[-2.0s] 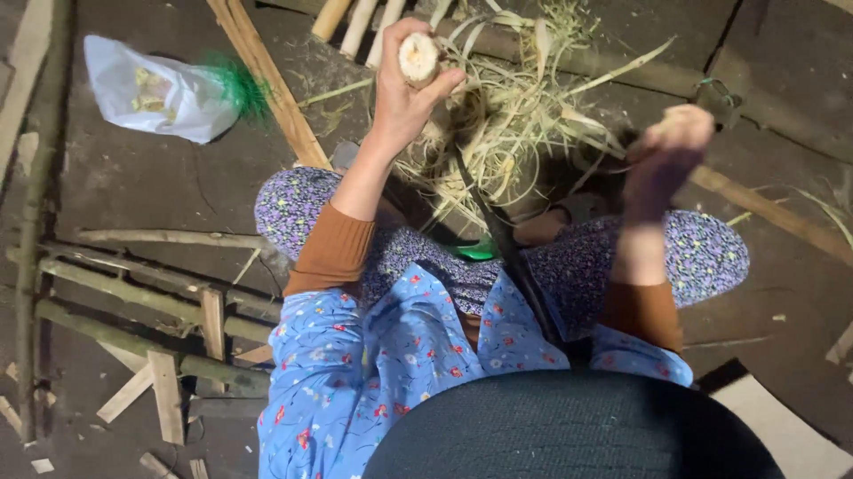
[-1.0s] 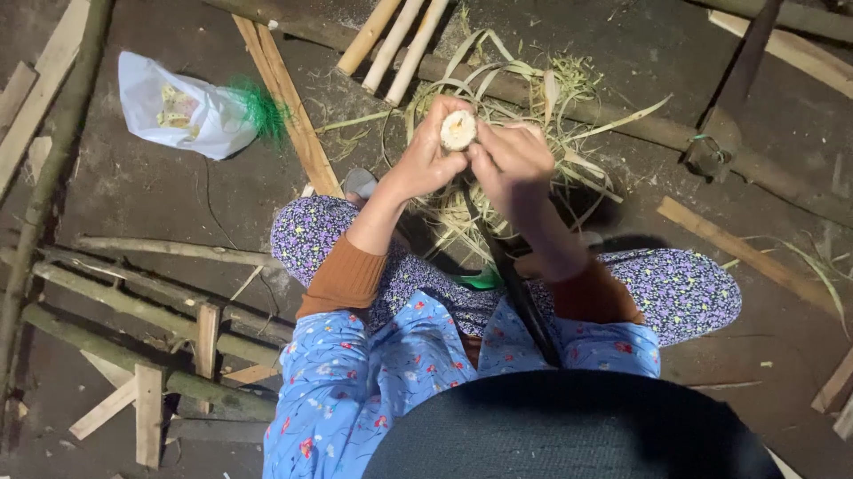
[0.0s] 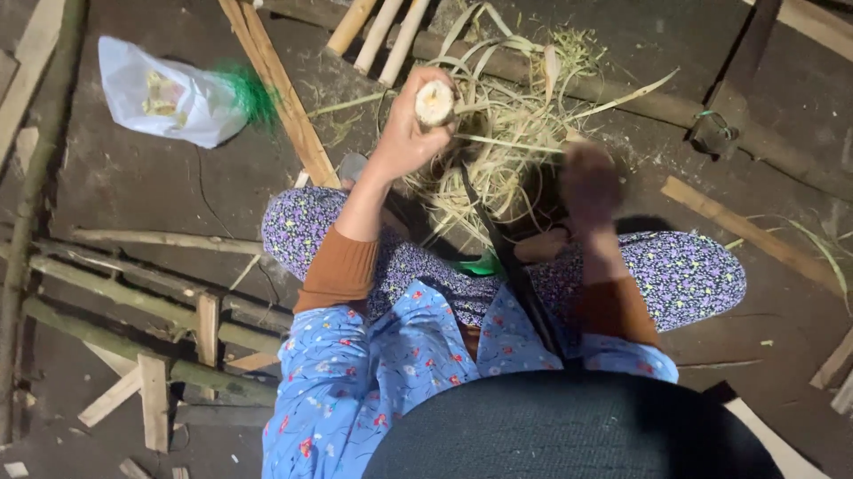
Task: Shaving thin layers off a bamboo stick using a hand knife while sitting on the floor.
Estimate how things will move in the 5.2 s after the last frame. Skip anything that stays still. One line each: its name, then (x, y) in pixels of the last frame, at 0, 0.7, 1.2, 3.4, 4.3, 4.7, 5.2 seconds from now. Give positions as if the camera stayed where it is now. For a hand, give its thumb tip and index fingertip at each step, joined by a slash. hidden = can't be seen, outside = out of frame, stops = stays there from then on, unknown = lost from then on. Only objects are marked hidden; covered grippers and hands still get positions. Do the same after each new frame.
pale bamboo stick: (433, 109) (439, 109) (458, 122) (434, 97) (453, 131) (456, 132) (466, 135)
thin bamboo strip: (513, 144) (755, 173) hidden hidden hidden hidden hidden
left hand: (452, 123)/(450, 89) (468, 109)/(453, 83) (473, 131)/(468, 100) (463, 106)/(456, 79) (464, 144)/(471, 115) (472, 148)/(473, 119) (487, 153)/(490, 119)
right hand: (580, 153)/(577, 152) (804, 199)/(795, 204) (494, 141)/(507, 114) unknown

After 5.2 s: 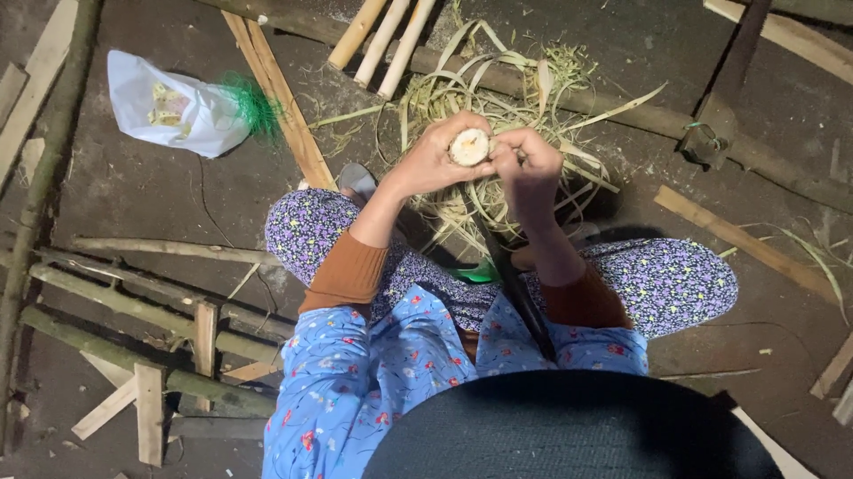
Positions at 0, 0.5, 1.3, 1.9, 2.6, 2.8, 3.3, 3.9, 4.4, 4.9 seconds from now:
pale bamboo stick: (468, 148) (468, 152) (440, 125) (430, 115) (453, 146) (454, 147) (462, 147) (433, 130) (434, 119) (413, 111)
thin bamboo strip: hidden hidden hidden hidden hidden hidden hidden (536, 154) (689, 206) hidden
left hand: (488, 165)/(491, 133) (492, 176)/(491, 137) (471, 128)/(451, 95) (462, 134)/(451, 101) (476, 163)/(475, 138) (475, 163)/(477, 140) (482, 166)/(484, 137) (470, 149)/(457, 120) (468, 133)/(455, 105) (449, 125)/(435, 103)
right hand: (499, 140)/(494, 142) (500, 135)/(498, 146) (543, 213)/(542, 212) (672, 173)/(663, 181) (468, 155)/(475, 140) (475, 155)/(476, 143) (491, 148)/(488, 142) (616, 154)/(610, 159) (781, 195)/(776, 203) (546, 162)/(546, 151)

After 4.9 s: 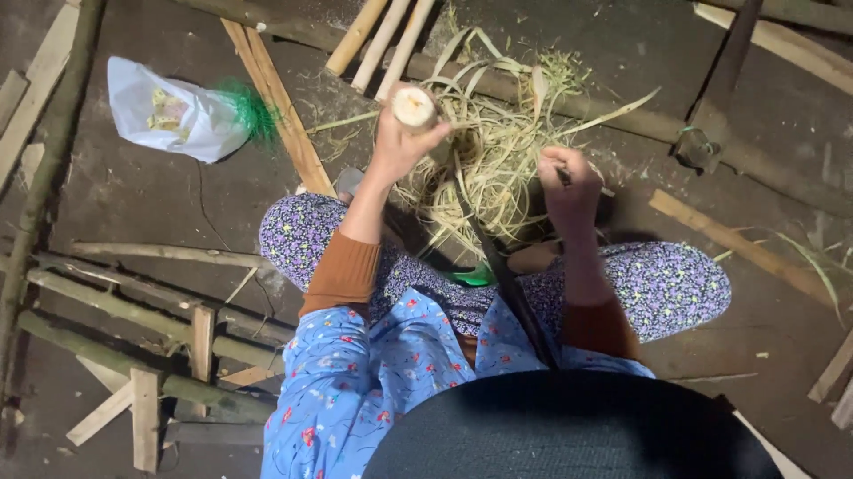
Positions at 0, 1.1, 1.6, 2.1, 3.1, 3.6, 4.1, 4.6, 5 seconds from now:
pale bamboo stick: (414, 113) (465, 143) (464, 141) (443, 135) (451, 137) (459, 142) (460, 144) (458, 140) (431, 128)
left hand: (449, 127)/(435, 105) (478, 164)/(479, 136) (481, 162)/(480, 132) (471, 157)/(461, 122) (477, 155)/(460, 121) (475, 161)/(469, 130) (474, 161)/(472, 128) (478, 162)/(471, 126) (456, 148)/(447, 114)
right hand: (545, 163)/(545, 153) (492, 141)/(484, 136) (492, 152)/(489, 150) (526, 152)/(519, 153) (500, 146)/(507, 131) (480, 153)/(476, 142) (480, 151)/(482, 144) (509, 155)/(502, 155) (521, 187)/(519, 188)

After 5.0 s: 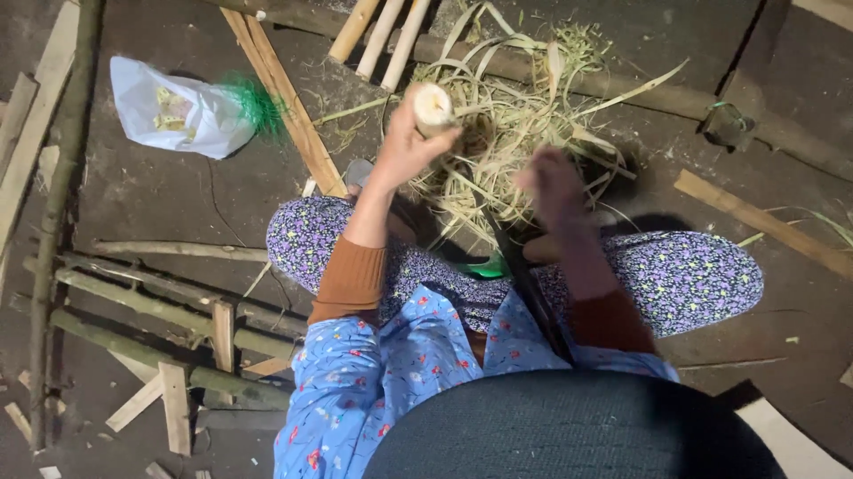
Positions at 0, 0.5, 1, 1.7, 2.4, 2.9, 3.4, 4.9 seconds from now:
pale bamboo stick: (432, 112) (438, 111) (460, 126) (412, 111) (401, 120) (300, 135) (308, 145) (443, 145)
thin bamboo strip: hidden hidden hidden (568, 174) (591, 147) (642, 158) (709, 147) hidden
left hand: (459, 132)/(448, 96) (459, 136)/(452, 97) (473, 150)/(476, 118) (437, 125)/(428, 94) (426, 107)/(403, 88) (179, 134)/(158, 131) (272, 111)/(216, 115) (439, 174)/(458, 125)
right hand: (529, 171)/(527, 173) (678, 154)/(663, 161) (479, 132)/(487, 135) (693, 174)/(685, 184) (696, 147)/(686, 157) (847, 205)/(839, 199) (797, 127)/(782, 129) (472, 150)/(471, 145)

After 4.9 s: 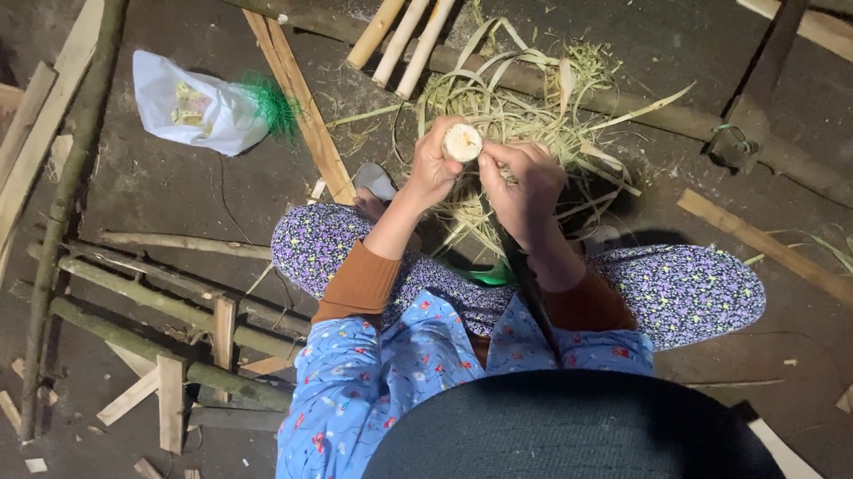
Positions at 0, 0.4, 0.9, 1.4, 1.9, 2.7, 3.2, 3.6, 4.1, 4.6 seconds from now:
pale bamboo stick: (460, 145) (448, 138) (418, 122) (470, 127) (475, 133) (485, 132) (433, 120) (410, 114) (425, 92) (419, 60)
thin bamboo strip: hidden hidden hidden hidden hidden hidden (506, 148) (526, 169) hidden hidden
left hand: (455, 173)/(474, 127) (471, 168)/(462, 119) (453, 128)/(435, 102) (489, 152)/(469, 112) (486, 156)/(487, 114) (498, 155)/(486, 106) (464, 137)/(447, 104) (447, 108)/(414, 88) (452, 67)/(417, 31) outside
right hand: (488, 151)/(487, 146) (517, 138)/(513, 136) (772, 202)/(775, 218) (587, 153)/(594, 131) (489, 143)/(499, 119) (510, 138)/(510, 129) (557, 149)/(548, 161) (605, 168)/(595, 165) (664, 169)/(674, 156) (384, 240)/(386, 213)

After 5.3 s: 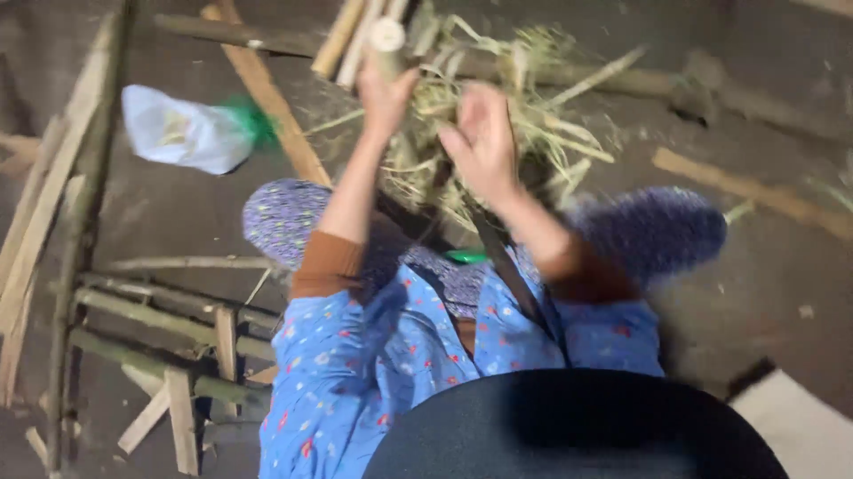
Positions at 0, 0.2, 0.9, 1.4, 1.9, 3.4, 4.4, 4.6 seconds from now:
pale bamboo stick: (391, 56) (423, 77) (435, 91) (439, 97) (450, 121) (428, 142) (430, 133) (429, 133)
long black knife: (500, 259) (500, 259) (517, 285) (527, 299) (501, 274) stops
left hand: (421, 74)/(391, 34) (429, 91)/(419, 59) (539, 298)/(534, 296) (545, 284)/(549, 292) (469, 146)/(440, 104) (447, 159)/(443, 128) (452, 152)/(436, 114) (458, 153)/(434, 118)
right hand: (439, 135)/(459, 94) (411, 82)/(429, 26) (438, 11)/(441, 17) (448, 11)/(453, 7) (438, 120)/(449, 85) (443, 145)/(444, 125) (443, 126)/(443, 107) (441, 128)/(438, 106)

